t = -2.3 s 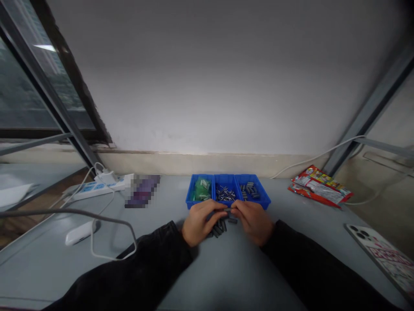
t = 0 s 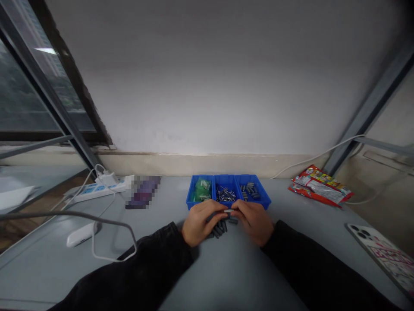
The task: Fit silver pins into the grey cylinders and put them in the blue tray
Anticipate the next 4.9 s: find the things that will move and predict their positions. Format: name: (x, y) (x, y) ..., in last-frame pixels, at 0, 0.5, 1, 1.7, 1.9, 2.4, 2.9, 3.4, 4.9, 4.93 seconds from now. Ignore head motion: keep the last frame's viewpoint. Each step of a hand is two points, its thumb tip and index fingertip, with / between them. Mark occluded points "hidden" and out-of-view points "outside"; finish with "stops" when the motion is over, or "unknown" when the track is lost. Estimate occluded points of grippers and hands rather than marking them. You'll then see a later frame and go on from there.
grey cylinder with silver pin: (229, 211) (229, 209) (229, 214) (227, 209) (227, 210) (227, 216) (227, 219) (227, 219) (229, 210) (230, 209)
left hand: (225, 216)/(228, 211) (225, 213)/(227, 209) (226, 217)/(229, 211) (223, 213)/(226, 208) (225, 215)/(227, 210) (230, 222)/(230, 216) (230, 226)/(229, 220) (230, 225)/(228, 219) (225, 214)/(225, 210) (225, 213)/(225, 210)

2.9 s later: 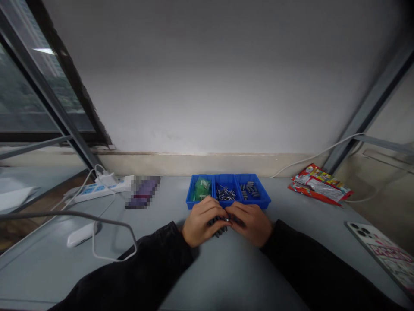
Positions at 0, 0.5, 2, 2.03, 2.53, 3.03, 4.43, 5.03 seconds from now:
grey cylinder with silver pin: (227, 219) (227, 218) (228, 209) (230, 208) (257, 192) hidden hidden hidden
left hand: (230, 225)/(229, 219) (230, 224)/(228, 218) (225, 213)/(225, 210) (225, 212)/(224, 210) (225, 213)/(225, 212) (226, 214)/(227, 213) (224, 220)/(224, 215) (228, 219)/(227, 214)
right hand: (228, 218)/(227, 216) (231, 215)/(226, 213) (231, 210)/(231, 209) (232, 208)/(231, 207) (260, 190)/(259, 190) unknown

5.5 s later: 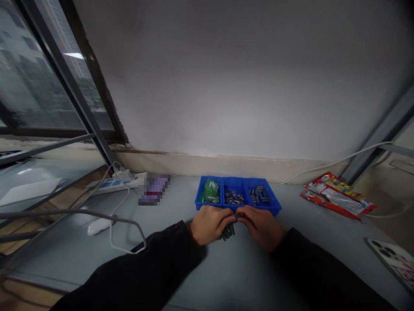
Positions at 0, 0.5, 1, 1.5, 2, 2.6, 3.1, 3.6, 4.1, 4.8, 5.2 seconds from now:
grey cylinder with silver pin: (236, 216) (236, 214) (237, 214) (236, 215) (236, 215) (237, 215) (236, 215) (236, 216) (236, 215) (260, 189) (268, 192)
left hand: (234, 218)/(231, 220) (234, 217)/(236, 213) (235, 219)/(237, 215) (234, 219)/(236, 214) (235, 219)/(236, 215) (235, 219)/(237, 215) (235, 219)/(236, 214) (234, 219)/(236, 215) (234, 218)/(236, 214) (236, 220)/(235, 218) (233, 222)/(229, 221)
right hand: (239, 217)/(236, 216) (239, 215)/(237, 215) (240, 214)/(238, 216) (240, 215)/(240, 220) (240, 215)/(239, 218) (240, 216)/(240, 218) (240, 216)/(238, 217) (240, 215)/(240, 218) (239, 216)/(239, 218) (263, 192)/(261, 189) (267, 193)/(265, 191)

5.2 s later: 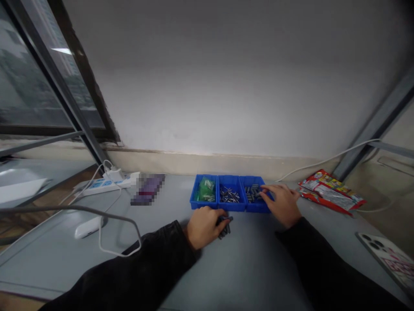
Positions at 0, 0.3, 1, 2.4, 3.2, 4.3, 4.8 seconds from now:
left hand: (229, 220)/(225, 220) (228, 222)/(228, 219) (233, 228)/(236, 227) (233, 229)/(239, 230) (231, 225)/(234, 221) (226, 222)/(229, 217) (227, 222)/(230, 217)
right hand: (263, 191)/(261, 188) (262, 187)/(262, 192) (258, 191)/(253, 185) (257, 192)/(250, 186) (254, 198)/(251, 201) (232, 228)/(225, 225) (234, 229)/(236, 228)

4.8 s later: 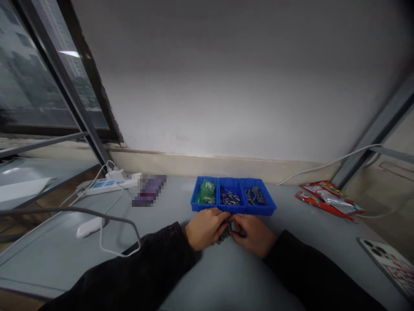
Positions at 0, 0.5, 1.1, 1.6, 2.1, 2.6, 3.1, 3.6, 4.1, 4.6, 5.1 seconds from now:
grey cylinder with silver pin: (232, 225) (228, 215) (233, 214) stops
left hand: (228, 225)/(231, 219) (231, 218)/(232, 215) (229, 216)/(231, 214) (230, 218)/(231, 215) (231, 221)/(233, 217) (231, 222)/(232, 221) (230, 221)/(232, 222) stops
right hand: (234, 232)/(236, 231) (236, 223)/(229, 217) (235, 218)/(232, 216) (236, 217)/(232, 214) (238, 216)/(240, 220) (237, 217)/(239, 219) (235, 218)/(235, 221) (234, 219)/(233, 217) (236, 217)/(234, 218) (236, 218)/(235, 217) (235, 218)/(234, 214)

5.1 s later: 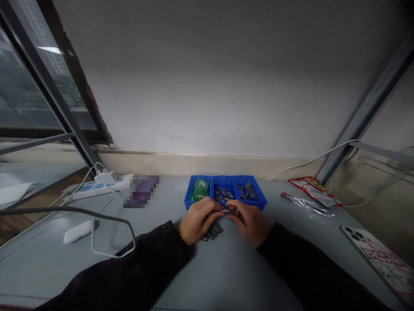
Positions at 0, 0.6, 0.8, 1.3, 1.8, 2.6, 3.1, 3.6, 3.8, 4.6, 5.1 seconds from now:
grey cylinder with silver pin: (226, 211) (226, 211) (226, 212) (226, 213) (226, 213) (260, 186) hidden hidden hidden hidden hidden
left hand: (221, 215)/(224, 213) (222, 215)/(224, 213) (223, 217)/(225, 215) (222, 216)/(225, 215) (223, 217)/(225, 215) (225, 236)/(221, 231) (228, 234)/(228, 232) (226, 225)/(227, 224) (222, 218)/(223, 221) (224, 217)/(226, 209) (222, 216)/(226, 211)
right hand: (228, 214)/(227, 210) (228, 214)/(228, 210) (229, 212)/(230, 213) (228, 214)/(229, 213) (229, 213)/(228, 216) (256, 186)/(257, 189) (247, 195)/(244, 191) (234, 210)/(235, 216) (224, 222)/(226, 225) (232, 212)/(231, 211) (231, 214)/(231, 213)

